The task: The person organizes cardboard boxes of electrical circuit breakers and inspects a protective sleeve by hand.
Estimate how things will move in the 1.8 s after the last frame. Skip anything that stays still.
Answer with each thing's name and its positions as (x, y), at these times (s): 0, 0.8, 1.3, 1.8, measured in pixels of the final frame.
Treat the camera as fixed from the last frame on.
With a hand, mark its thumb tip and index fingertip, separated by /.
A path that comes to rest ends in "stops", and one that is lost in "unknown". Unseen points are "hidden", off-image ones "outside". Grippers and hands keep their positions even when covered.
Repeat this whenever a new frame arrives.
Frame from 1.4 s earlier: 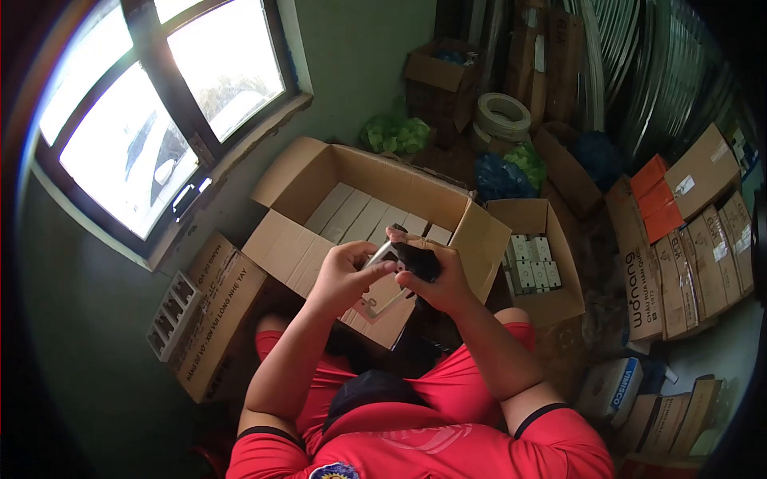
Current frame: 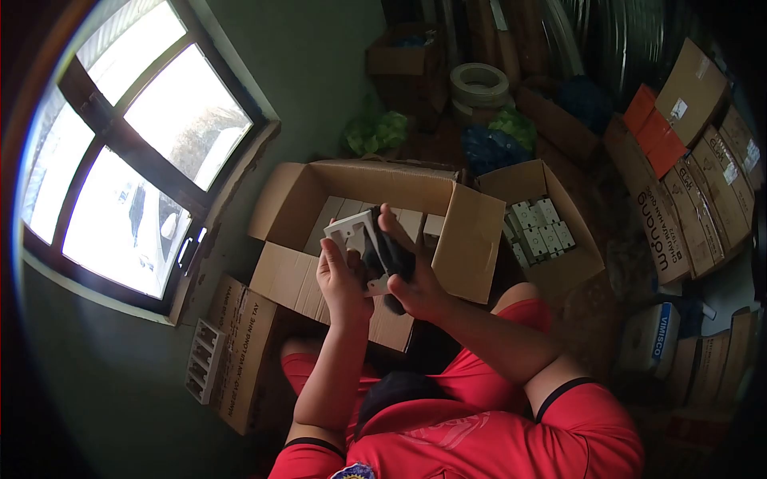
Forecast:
white plastic switch frame: (360, 251) (368, 251) (377, 252) (386, 269)
black cloth: (391, 255) (391, 255) (414, 241) (413, 234)
left hand: (321, 240)/(339, 225) (350, 241)/(341, 220) (346, 251)/(341, 237) (400, 291)/(327, 240)
right hand: (388, 287)/(383, 217) (393, 271)/(400, 215) (425, 240)/(406, 219) (414, 219)/(403, 243)

